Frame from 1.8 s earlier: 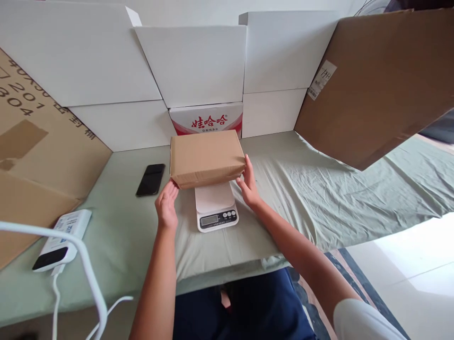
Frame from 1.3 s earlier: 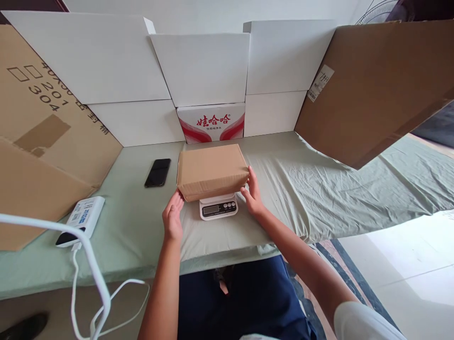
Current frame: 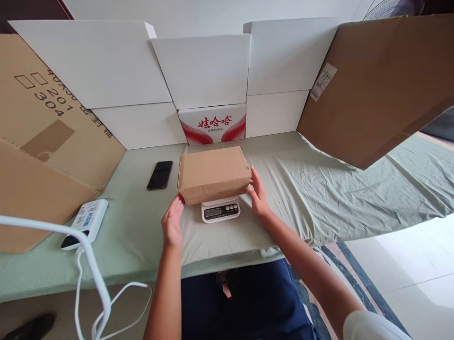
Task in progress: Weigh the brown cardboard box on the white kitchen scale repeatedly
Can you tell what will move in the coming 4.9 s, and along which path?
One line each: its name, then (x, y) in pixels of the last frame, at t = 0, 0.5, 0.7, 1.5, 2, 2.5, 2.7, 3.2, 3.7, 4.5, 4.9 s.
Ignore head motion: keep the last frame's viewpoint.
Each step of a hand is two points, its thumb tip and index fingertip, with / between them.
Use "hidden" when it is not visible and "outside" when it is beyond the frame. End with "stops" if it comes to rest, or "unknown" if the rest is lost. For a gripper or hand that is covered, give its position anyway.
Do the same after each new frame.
brown cardboard box: (214, 174) (212, 149) (213, 152) (214, 153) (215, 150) (218, 172) (218, 173) (217, 174) (212, 149) (212, 152) (208, 155)
left hand: (169, 210)/(179, 196) (178, 171)/(185, 166) (181, 167)/(189, 164) (174, 169)/(187, 166) (180, 171)/(189, 167) (177, 209)/(185, 196) (172, 209)/(181, 195) (174, 208)/(187, 197) (179, 164)/(187, 164) (176, 165)/(188, 165) (171, 176)/(177, 168)
right hand: (248, 188)/(250, 168) (239, 161)/(242, 145) (236, 158)/(239, 146) (238, 158)/(239, 147) (238, 160)/(241, 145) (249, 190)/(252, 170) (251, 188)/(255, 169) (251, 187)/(251, 169) (237, 153)/(238, 142) (236, 157)/(237, 146) (235, 164)/(240, 146)

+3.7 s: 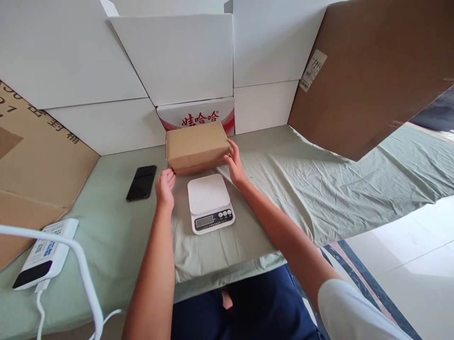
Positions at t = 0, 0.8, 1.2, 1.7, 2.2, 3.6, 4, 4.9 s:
brown cardboard box: (198, 148) (199, 152) (193, 156) (206, 183) (205, 179) (197, 156) (198, 157) (203, 176)
left hand: (161, 168)/(172, 166) (158, 169)/(173, 168) (151, 185)/(159, 174) (156, 227)/(167, 210) (159, 219)/(168, 207) (156, 172)/(167, 168) (163, 173)/(170, 169) (163, 220)/(167, 202)
right hand: (227, 152)/(228, 138) (227, 156)/(227, 144) (226, 165)/(230, 143) (243, 199)/(248, 174) (241, 196)/(246, 173) (226, 161)/(228, 144) (223, 162)/(226, 145) (238, 190)/(242, 165)

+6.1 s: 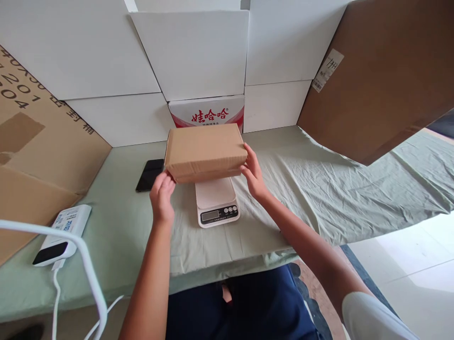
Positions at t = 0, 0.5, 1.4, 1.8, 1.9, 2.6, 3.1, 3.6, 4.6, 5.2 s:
brown cardboard box: (206, 153) (209, 152) (209, 146) (213, 168) (212, 173) (211, 175) (211, 175) (211, 148) (210, 151) (210, 162)
left hand: (166, 180)/(171, 170) (170, 166)/(174, 163) (178, 168)/(181, 162) (174, 205)/(176, 191) (172, 212)/(176, 197) (169, 211)/(172, 195) (169, 212)/(175, 197) (176, 162)/(183, 159) (173, 165)/(181, 162) (172, 200)/(172, 185)
right hand: (241, 166)/(243, 145) (238, 154)/(243, 140) (233, 162)/(242, 142) (245, 187)/(252, 162) (245, 191)/(252, 165) (245, 189)/(250, 164) (247, 188)/(248, 165) (239, 153)/(241, 137) (236, 158)/(238, 144) (242, 184)/(249, 158)

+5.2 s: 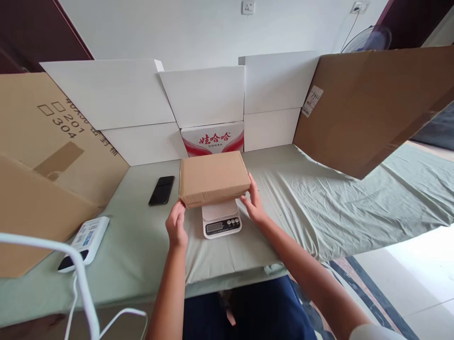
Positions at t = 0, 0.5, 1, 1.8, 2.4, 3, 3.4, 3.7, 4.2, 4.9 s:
brown cardboard box: (214, 178) (215, 189) (215, 190) (215, 189) (214, 174) (214, 169) stops
left hand: (181, 211)/(181, 198) (182, 222)/(183, 209) (164, 227)/(166, 210) (178, 223)/(182, 209) (180, 202)/(181, 190) (189, 183)/(191, 180) (166, 185)/(171, 178) (172, 183)/(177, 177) (181, 182)/(190, 181) (179, 189)/(184, 183)
right hand: (242, 196)/(247, 174) (243, 204)/(248, 183) (260, 194)/(269, 177) (248, 200)/(250, 180) (244, 185)/(247, 166) (233, 174)/(237, 160) (250, 168)/(258, 158) (245, 171)/(248, 159) (237, 175)/(237, 165) (240, 179)/(240, 165)

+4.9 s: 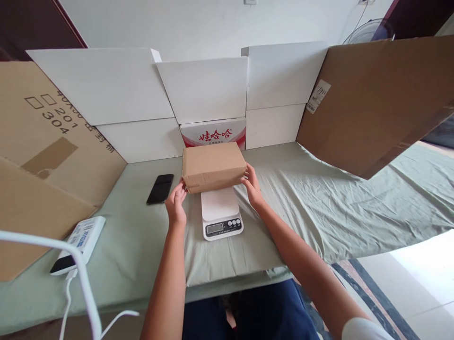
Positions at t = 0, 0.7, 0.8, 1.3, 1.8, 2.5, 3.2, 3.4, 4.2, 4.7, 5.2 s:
brown cardboard box: (214, 166) (218, 187) (218, 187) (218, 189) (218, 188) (217, 188) (217, 188) (218, 188) (214, 164) stops
left hand: (178, 189)/(183, 182) (177, 222)/(185, 210) (178, 223)/(185, 211) (177, 223)/(184, 211) (177, 223)/(183, 210) (170, 224)/(175, 208) (176, 220)/(182, 207) (178, 219)/(183, 206) (186, 178)/(191, 178) (156, 184)/(163, 176) (184, 178)/(190, 176)
right hand: (242, 178)/(243, 163) (250, 200)/(251, 183) (251, 201)/(251, 184) (251, 201)/(251, 185) (252, 202)/(252, 185) (264, 194)/(262, 183) (257, 194)/(253, 182) (255, 195)/(252, 181) (234, 171)/(238, 157) (267, 165)/(276, 158) (239, 172)/(238, 160)

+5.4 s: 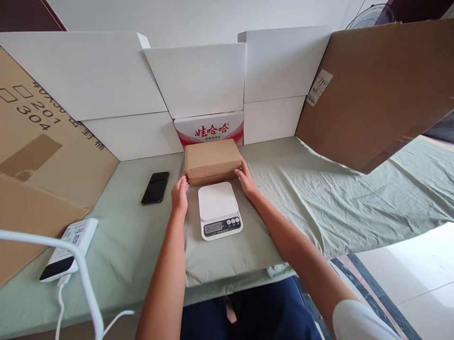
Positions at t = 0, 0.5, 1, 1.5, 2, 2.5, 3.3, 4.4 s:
brown cardboard box: (213, 161) (213, 184) (215, 187) (215, 186) (215, 187) (213, 177) (210, 164) (213, 182)
left hand: (183, 177)/(187, 174) (175, 220)/(179, 204) (178, 224)/(181, 207) (173, 226)/(178, 207) (173, 227)/(180, 208) (172, 212)/(180, 195) (153, 184)/(166, 175) (173, 229)/(179, 207)
right hand: (236, 169)/(235, 155) (246, 200)/(246, 180) (247, 204)/(249, 183) (251, 201)/(253, 182) (253, 203)/(255, 183) (245, 193)/(251, 169) (251, 166)/(261, 153) (246, 205)/(251, 181)

